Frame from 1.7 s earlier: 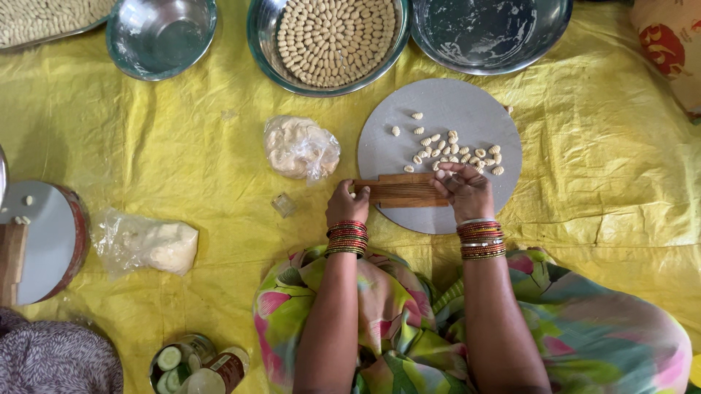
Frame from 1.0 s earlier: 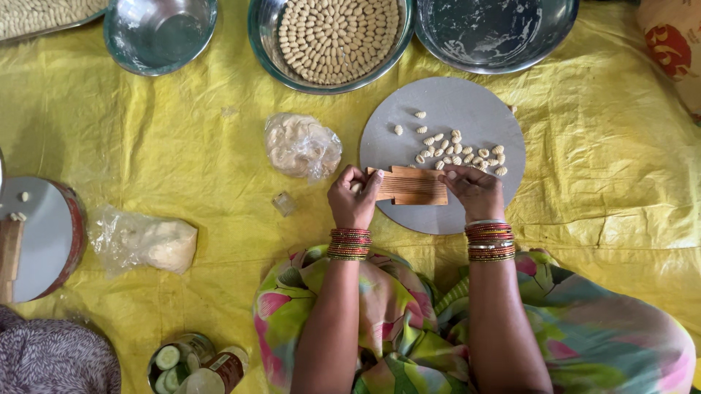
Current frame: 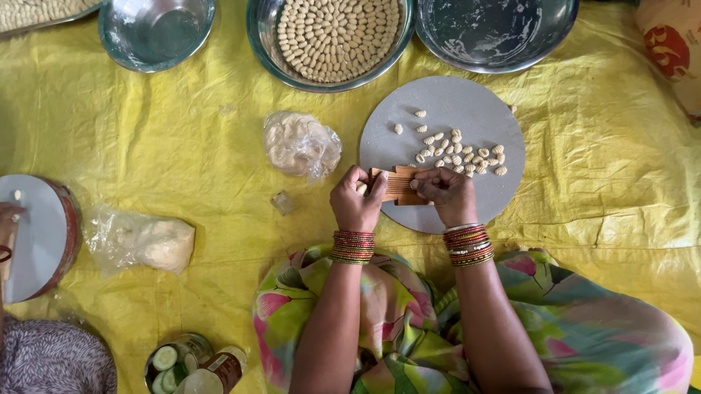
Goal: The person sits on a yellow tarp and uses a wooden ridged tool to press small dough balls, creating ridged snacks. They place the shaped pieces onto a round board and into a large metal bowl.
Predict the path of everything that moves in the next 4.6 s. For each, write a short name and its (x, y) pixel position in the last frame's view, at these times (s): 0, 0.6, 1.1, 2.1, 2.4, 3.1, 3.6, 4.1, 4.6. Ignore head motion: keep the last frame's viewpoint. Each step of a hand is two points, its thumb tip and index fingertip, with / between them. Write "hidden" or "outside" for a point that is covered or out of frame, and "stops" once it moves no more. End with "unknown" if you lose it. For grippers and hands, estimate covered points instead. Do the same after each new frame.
ridged wooden paddle: (405, 186) (404, 188) (406, 189) (408, 189) (406, 190) (403, 198) (406, 198) (412, 200) (412, 200)
hand-sized dough lump: (361, 188) (359, 189) (360, 189) (354, 188) (353, 187) (350, 194) (351, 186) (382, 197) (395, 201)
small dough piece: (414, 184) (421, 184) (427, 184) (433, 184) (426, 184) (436, 171) (444, 162) (417, 136) (417, 136)
left hand: (384, 172)/(369, 187) (383, 173)/(368, 188) (383, 173)/(367, 189) (377, 175)/(362, 189) (376, 175)/(360, 189) (367, 188)/(353, 197) (364, 175)/(357, 180) (370, 168)/(393, 165) (388, 172)/(410, 177)
right hand: (415, 185)/(418, 178) (426, 185)/(426, 180) (436, 184)/(434, 179) (450, 179)/(446, 178) (425, 185)/(435, 181) (422, 200)/(435, 191) (445, 163)/(441, 150) (394, 208)/(390, 183) (407, 197)/(400, 186)

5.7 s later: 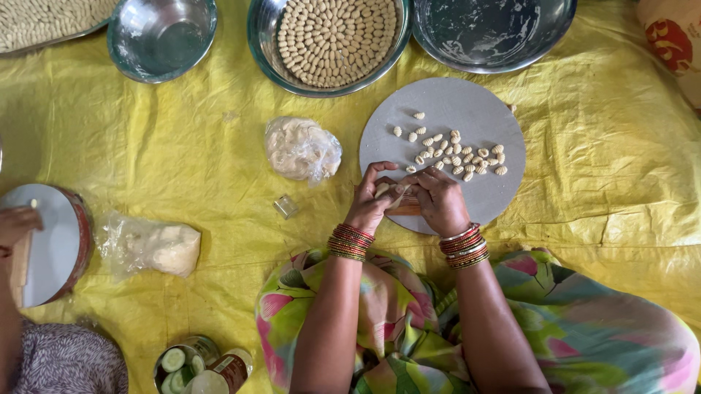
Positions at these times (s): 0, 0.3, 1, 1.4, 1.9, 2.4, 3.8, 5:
hand-sized dough lump: (383, 192) (384, 195) (371, 201) (368, 199) (365, 193) (363, 196) (349, 190) hidden
small dough piece: hidden (439, 167) (447, 165) (446, 171) (443, 166) (439, 171) (434, 174) (426, 177)
left hand: (403, 188)/(396, 168) (390, 187)/(385, 162) (372, 182)/(380, 189) (369, 173)/(366, 190) (384, 173)/(372, 176) (374, 166)/(360, 172) (377, 180)/(359, 194) (380, 174)/(368, 192)
right hand: (415, 187)/(407, 179) (442, 171)/(438, 161) (447, 165)/(451, 158) (453, 160)/(447, 164) (448, 161)/(444, 162) (439, 171)/(440, 165) (433, 172)/(431, 173) (430, 176)/(428, 172)

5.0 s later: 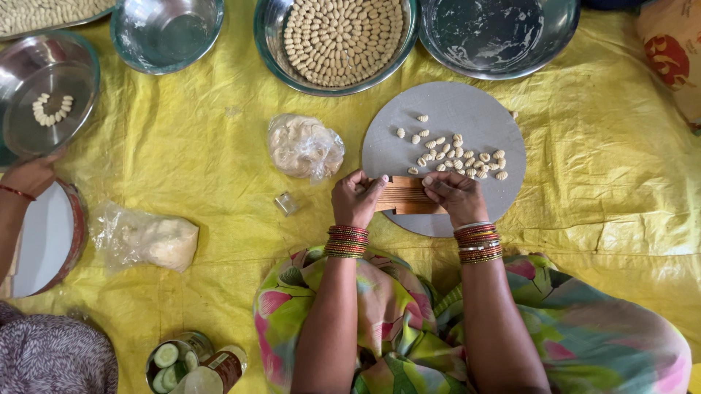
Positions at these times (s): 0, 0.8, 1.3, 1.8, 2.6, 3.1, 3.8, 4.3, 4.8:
small dough piece: (427, 182) (405, 193) (410, 193) (416, 192) (424, 191) (438, 190) (439, 186) (433, 159) (428, 131)
right hand: (432, 181)/(429, 177) (408, 194)/(408, 189) (412, 193)/(415, 189) (420, 191)/(420, 188) (434, 191)/(433, 189) (448, 192)/(440, 187) (438, 185)/(440, 181) (451, 117)/(448, 118) (439, 127)/(436, 130)

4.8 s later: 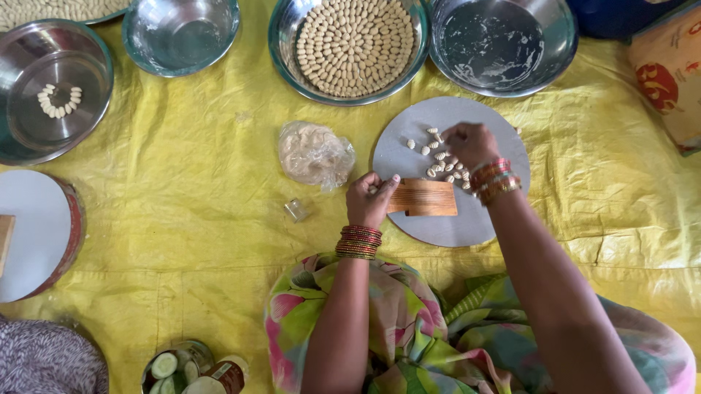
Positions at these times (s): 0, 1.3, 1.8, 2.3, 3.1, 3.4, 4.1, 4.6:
ridged wooden paddle: (416, 197) (423, 206) (423, 206) (423, 206) (422, 203) (423, 202) (354, 131) (364, 142)
hand-sized dough lump: hidden (398, 195) (414, 199) (400, 194) hidden hidden (329, 185) (323, 177)
left hand: (395, 176)/(382, 196) (374, 162)/(399, 165) (419, 181)/(424, 191) (410, 176)/(412, 181) (391, 204)/(358, 188) (391, 205)/(369, 204) (322, 153)/(319, 170) (336, 153)/(332, 173)
right hand: (449, 139)/(445, 142) (401, 202)/(396, 181) (431, 186)/(426, 179) (444, 168)/(437, 160) (470, 162)/(466, 159) (472, 161)/(466, 161) (422, 184)/(421, 179) (421, 187)/(420, 178)

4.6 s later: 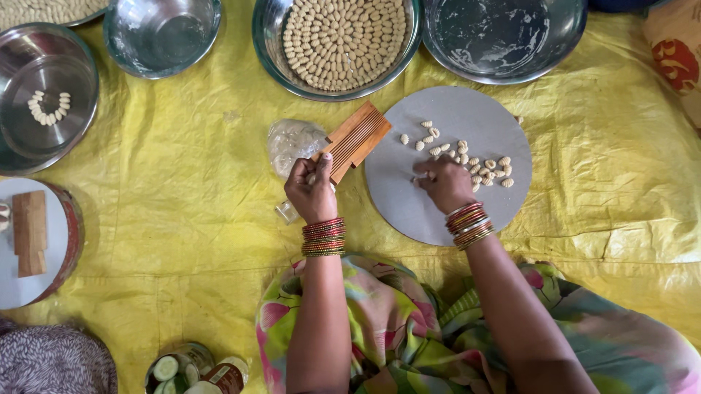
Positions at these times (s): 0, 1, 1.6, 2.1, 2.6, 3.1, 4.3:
ridged wooden paddle: (350, 143) (378, 175) (374, 180) (377, 182) stops
hand-sized dough lump: (312, 180) hidden hidden (342, 182) stops
small dough piece: hidden (501, 144) (433, 166) (420, 169) (388, 180) (390, 179) (400, 180)
small ridged dough shell: (421, 176) (481, 149) stops
left hand: (325, 153)/(321, 174) (350, 166)/(341, 183) (354, 167)/(346, 183) (362, 170)/(353, 182) stops
right hand: (420, 180)/(419, 170) (493, 151)/(495, 139) (439, 167)/(431, 167) (420, 170)/(416, 167) (391, 183)/(389, 176) (395, 179)/(394, 174) (408, 181)/(407, 180)

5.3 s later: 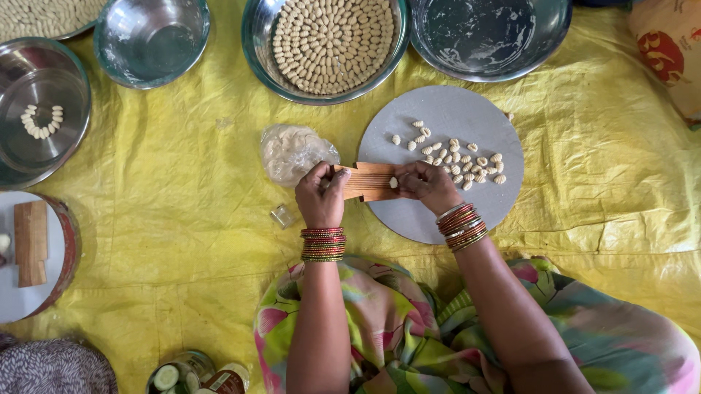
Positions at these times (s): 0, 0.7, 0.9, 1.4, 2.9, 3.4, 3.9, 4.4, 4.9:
ridged wooden paddle: (369, 182) (378, 183) (378, 184) stops
small dough piece: (393, 183) (441, 158) (451, 146) hidden hidden hidden hidden hidden hidden
small dough piece: hidden hidden hidden hidden (433, 146) (455, 144) (458, 147) (438, 175) (405, 186)
left hand: (344, 169)/(339, 180) (340, 176)/(329, 182) (341, 179)/(332, 185) (347, 170)/(348, 179) (389, 174)/(396, 173) (377, 179)/(390, 174) (386, 176)/(389, 183) (345, 176)/(337, 178) (342, 182)/(329, 191)
right hand: (402, 179)/(398, 174) (448, 154)/(444, 151) (461, 147)/(457, 141) (445, 154)/(440, 145) (441, 142)/(439, 135) (464, 138)/(462, 138) (470, 134)/(459, 141) (447, 150)/(441, 154) (403, 184)/(400, 184)

